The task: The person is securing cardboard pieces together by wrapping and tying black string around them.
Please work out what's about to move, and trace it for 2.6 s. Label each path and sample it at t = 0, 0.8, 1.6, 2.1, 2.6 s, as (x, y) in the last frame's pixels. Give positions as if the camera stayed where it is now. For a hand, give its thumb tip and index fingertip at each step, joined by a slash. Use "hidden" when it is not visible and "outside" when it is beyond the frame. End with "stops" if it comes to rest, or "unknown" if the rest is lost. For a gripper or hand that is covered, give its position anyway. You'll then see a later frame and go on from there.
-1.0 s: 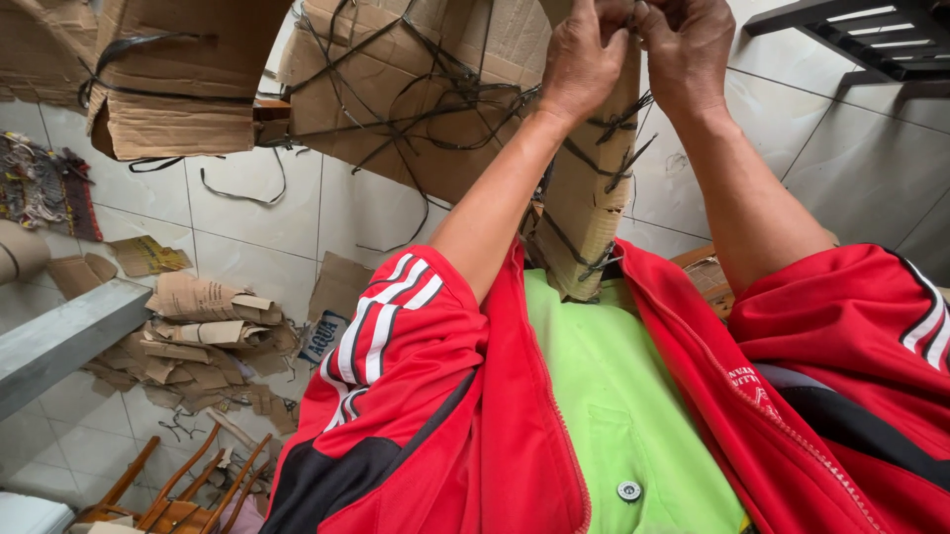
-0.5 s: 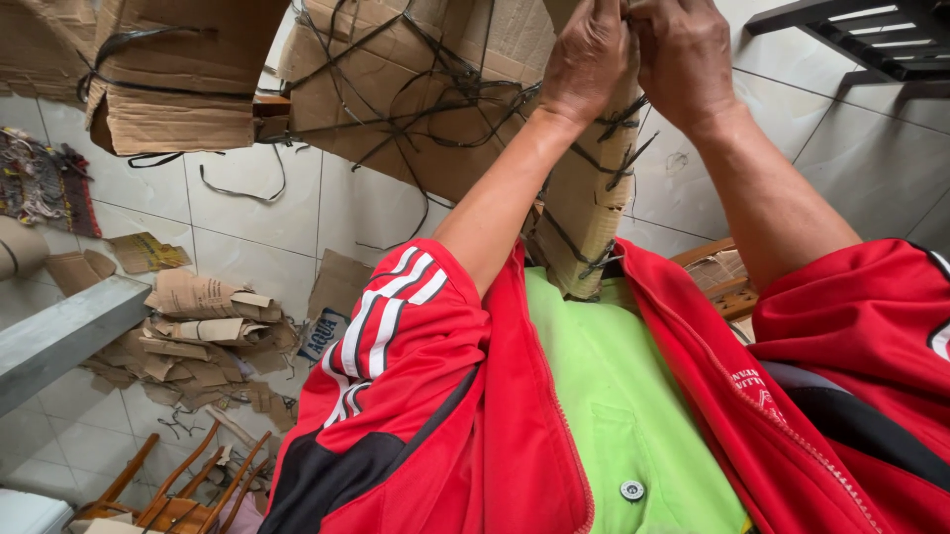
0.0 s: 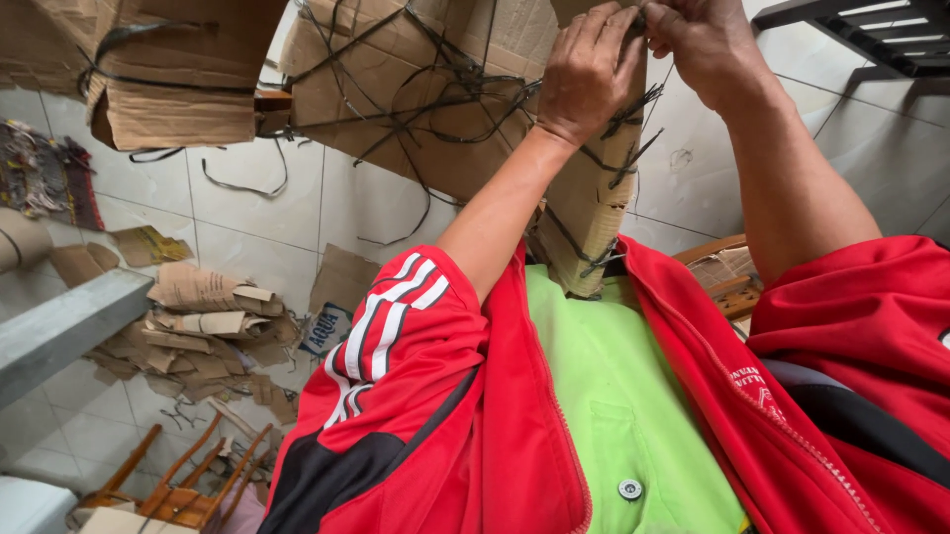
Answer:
black string: (637, 25) (621, 66) (621, 66) hidden hidden
left hand: (634, 30)/(631, 3) (486, 165)/(468, 145) (404, 248)/(402, 241) (379, 313)/(378, 310) (327, 284)/(329, 276)
right hand: (645, 11)/(657, 30) (729, 86)/(721, 72) (625, 203)/(679, 197) (624, 300)/(652, 279) (504, 306)/(508, 304)

